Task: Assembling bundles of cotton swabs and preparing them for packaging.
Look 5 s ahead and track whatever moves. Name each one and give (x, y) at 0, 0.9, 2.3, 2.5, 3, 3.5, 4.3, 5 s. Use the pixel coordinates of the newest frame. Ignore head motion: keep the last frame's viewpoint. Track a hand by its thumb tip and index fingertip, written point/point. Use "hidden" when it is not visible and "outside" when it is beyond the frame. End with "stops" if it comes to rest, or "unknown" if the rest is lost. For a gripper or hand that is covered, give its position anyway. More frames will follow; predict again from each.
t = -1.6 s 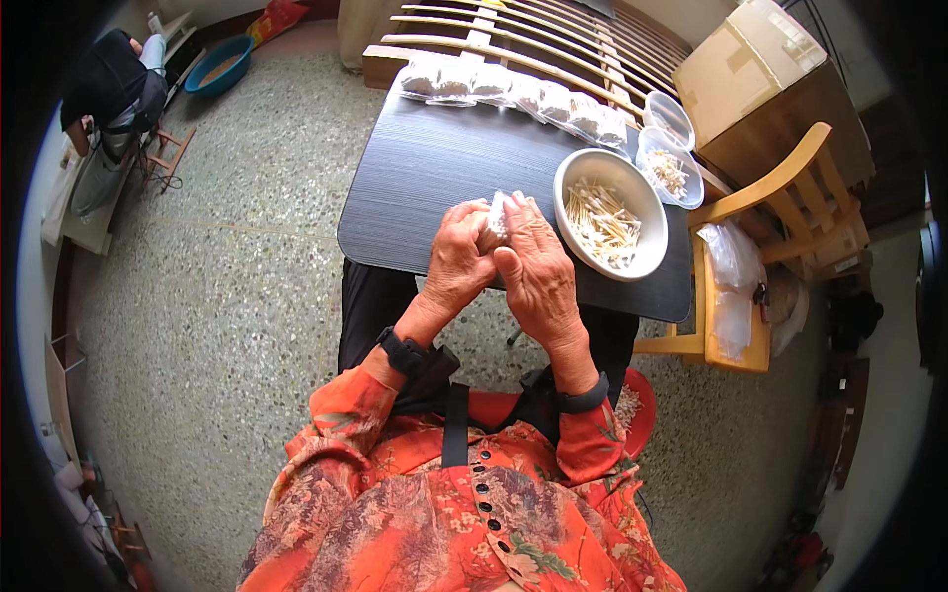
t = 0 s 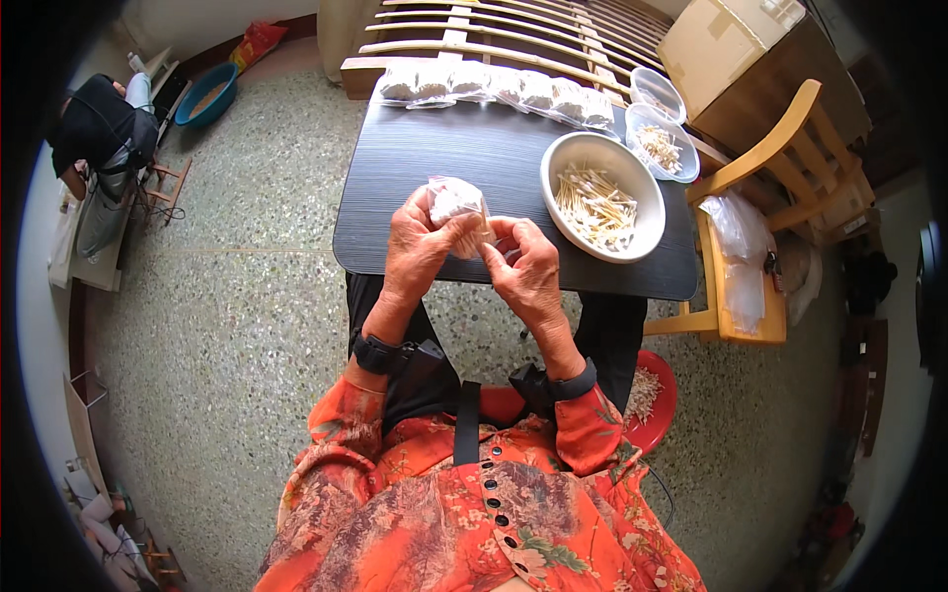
small clear bag of cotton swabs: (461, 216) (461, 218) (480, 232) (479, 231) (504, 230) (503, 245) (509, 258) (503, 269)
left hand: (475, 219)/(466, 191) (481, 251)/(469, 201) (503, 249)/(491, 223) (511, 253)/(496, 220) (507, 276)/(485, 212) (495, 265)/(475, 211) (459, 250)/(459, 248) (456, 246)/(474, 242)
right hand: (487, 247)/(491, 223) (489, 230)/(501, 196) (486, 226)/(499, 219) (490, 221)/(502, 215) (556, 197)/(553, 206) (558, 198)/(548, 218) (559, 205)/(548, 220) (548, 222)/(547, 229)

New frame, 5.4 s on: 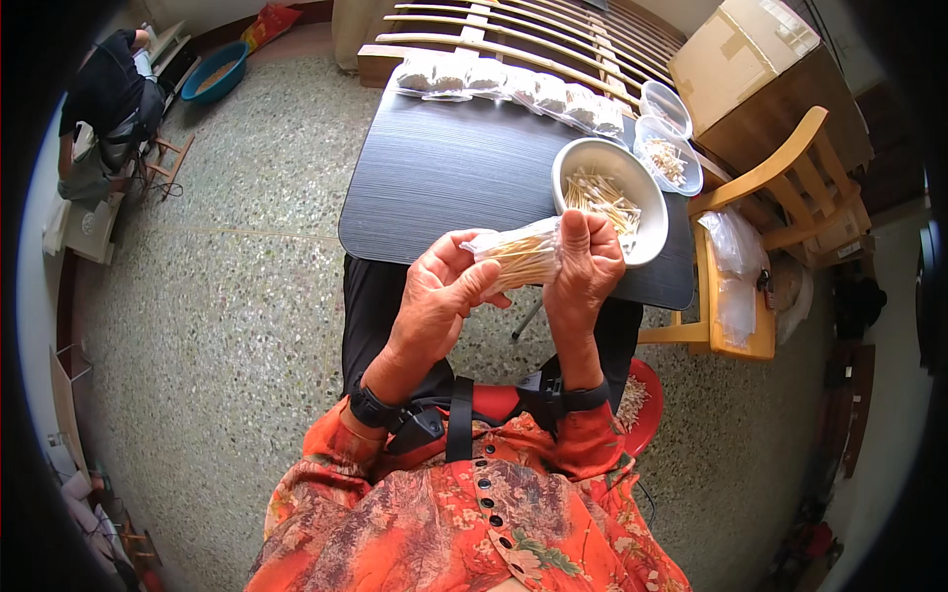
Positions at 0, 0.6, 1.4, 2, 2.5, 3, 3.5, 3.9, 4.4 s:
small clear bag of cotton swabs: (518, 256) (507, 253) (500, 279) (482, 287) (480, 231) (477, 236) (478, 227) stops
left hand: (491, 262)/(492, 238) (489, 263)/(494, 234) (515, 313)/(510, 259) (514, 289)/(507, 267) (500, 276)/(472, 195) (482, 270)/(452, 200) (498, 232)/(490, 206) (504, 236)/(493, 214) (506, 239)/(498, 216)
right hand: (576, 214)/(567, 223) (559, 213)/(560, 222) (498, 243)/(508, 246) (473, 263)/(496, 259) (486, 203)/(502, 202) (475, 197)/(493, 197) (467, 217)/(487, 208) (481, 244)/(486, 226) (481, 239)/(497, 208)

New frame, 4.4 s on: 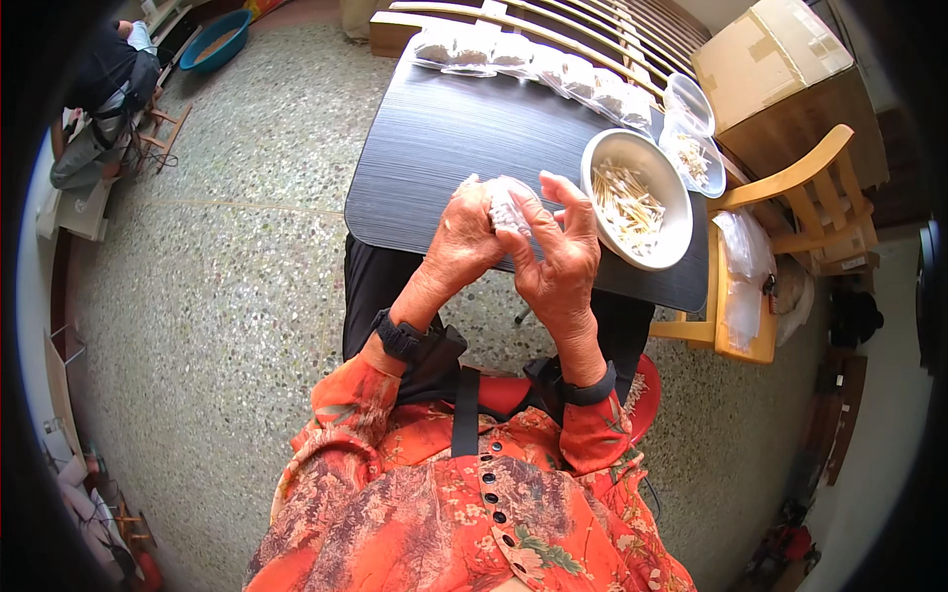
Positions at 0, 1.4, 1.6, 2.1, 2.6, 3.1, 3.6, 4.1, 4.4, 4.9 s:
right hand: (503, 231)/(523, 197) (487, 243)/(515, 198) (486, 253)/(507, 206) (488, 258)/(507, 205) (498, 242)/(523, 195) (514, 234)/(553, 194) (535, 206)/(543, 200) (527, 204)/(539, 193) (514, 210)/(524, 195) (522, 198)/(528, 191)

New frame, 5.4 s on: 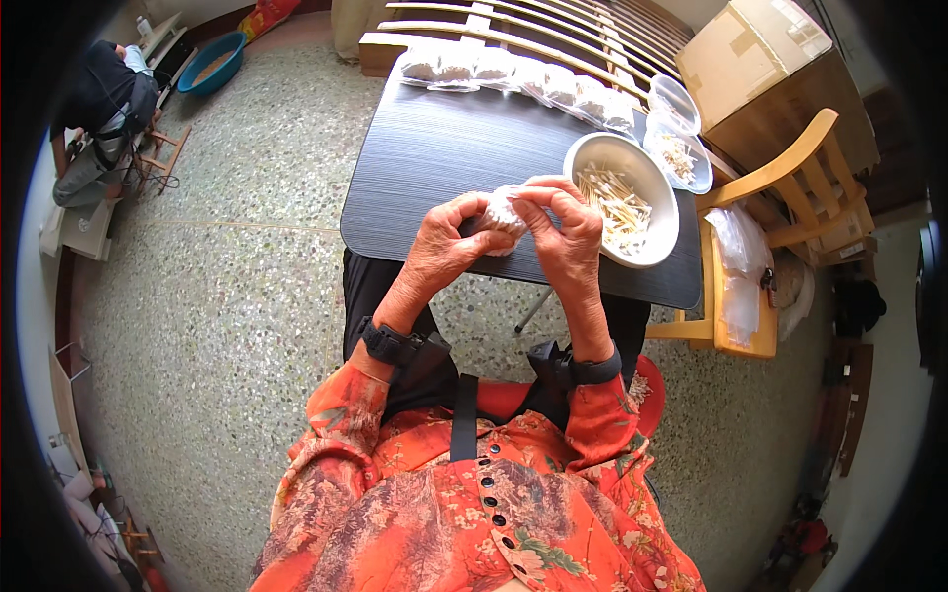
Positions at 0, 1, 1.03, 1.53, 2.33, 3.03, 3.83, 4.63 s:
small clear bag of cotton swabs: (501, 219) (505, 216) (505, 211) (495, 223) (520, 231) (502, 256) (469, 253) (480, 216)
left hand: (508, 244)/(503, 210) (449, 191)/(455, 189) (446, 190)/(454, 188) (434, 187)/(444, 186) (423, 209)/(466, 190) (461, 226)/(468, 234) (388, 207)/(446, 176) (386, 217)/(418, 212)
right hand: (519, 205)/(519, 193) (515, 188)/(522, 180) (515, 185)/(523, 178) (504, 193)/(510, 184) (566, 201)/(549, 202) (527, 220)/(517, 223) (519, 221)/(510, 219) (479, 203)/(486, 197)

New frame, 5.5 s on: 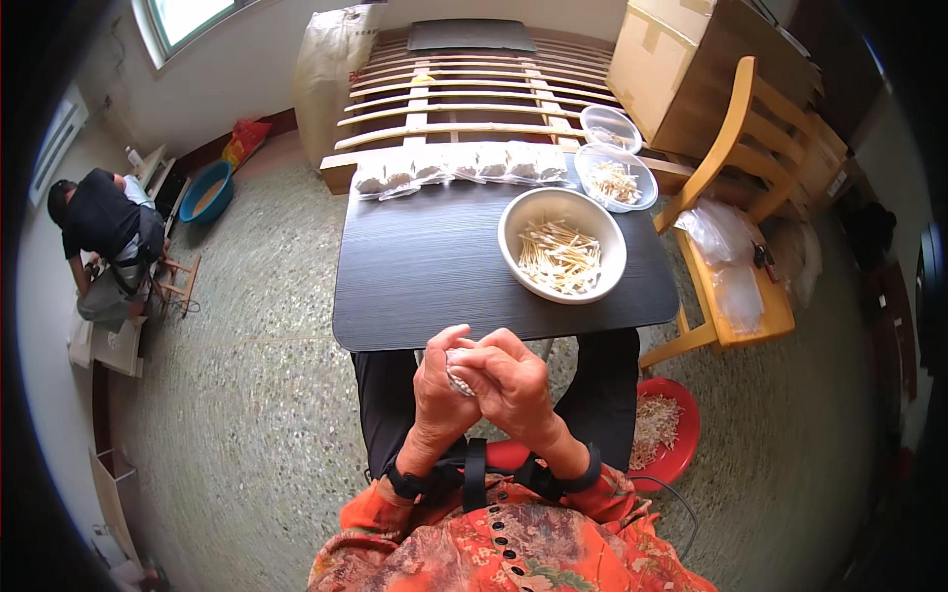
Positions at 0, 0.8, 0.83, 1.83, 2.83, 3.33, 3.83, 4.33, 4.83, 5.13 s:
small clear bag of cotton swabs: (461, 377) (498, 369) (499, 370) (537, 365) (541, 369) (537, 367) (481, 336) (426, 305) (417, 302) (416, 302)
white bowl of cotton swabs: (561, 246) (561, 246) (561, 246) (561, 246) (561, 246) (561, 246) (561, 246) (543, 252) (524, 258) (524, 258)
left hand: (488, 364)/(465, 330) (516, 367)/(508, 361) (517, 367)/(509, 361) (563, 368)/(542, 359) (548, 373)/(538, 360) (544, 371)/(532, 360) (508, 329)/(487, 321) (466, 301)/(451, 299) (455, 290)/(446, 293) (452, 295)/(442, 297)
right hand: (460, 368)/(463, 355) (509, 364)/(513, 349) (511, 362)/(515, 348) (592, 334)/(597, 316) (551, 388)/(568, 366) (555, 385)/(571, 375) (607, 306)/(623, 302) (590, 278)/(600, 255) (634, 215)/(620, 229) (628, 196)/(618, 207)

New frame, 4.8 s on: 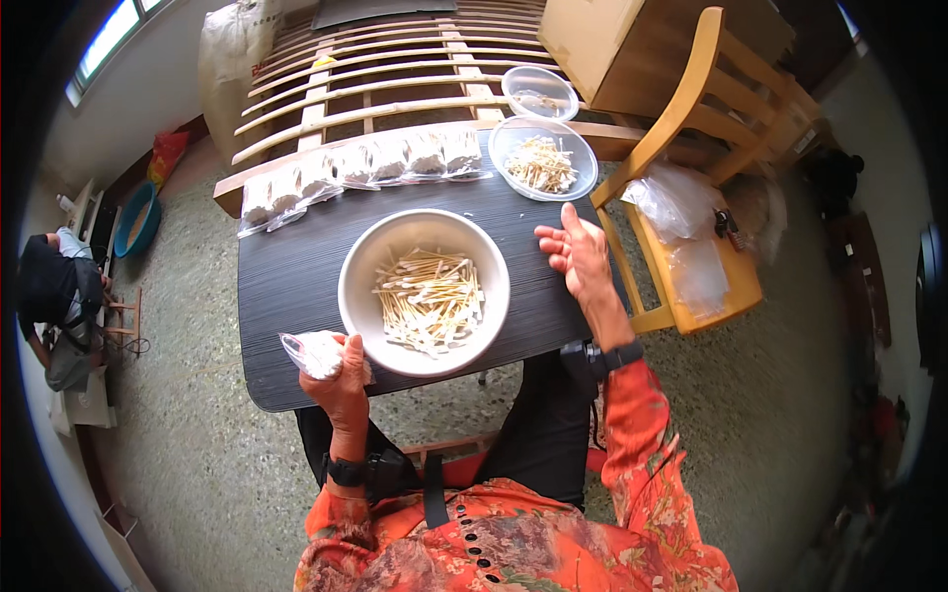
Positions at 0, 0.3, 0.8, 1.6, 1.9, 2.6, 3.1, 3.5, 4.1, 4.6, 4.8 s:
small clear bag of cotton swabs: (317, 355) (318, 352) (319, 350) (310, 342) (300, 347) (437, 412) (451, 427) (464, 431) (456, 393) (439, 398) (432, 395)
clear plastic tub with a pile of swabs: (542, 160) (547, 159) (549, 191) (559, 220) stops
left hand: (355, 334)/(346, 338) (355, 337)/(345, 340) (355, 334)/(346, 337) (342, 328)/(341, 330) (325, 327)/(324, 327) (458, 411)/(435, 405) (449, 415)/(439, 407) (459, 424)/(451, 415) (417, 422)/(431, 367) (434, 402)/(416, 358) (453, 421)/(415, 369)
right hand: (568, 204)/(552, 217) (561, 177)/(550, 188) (569, 223)/(561, 224) (593, 258)/(571, 277) (539, 323)/(534, 327) (464, 465)/(476, 433) (464, 457)/(477, 439) (473, 450)/(484, 437) (513, 424)/(515, 417) (476, 424)/(483, 418) (482, 419)/(489, 416)

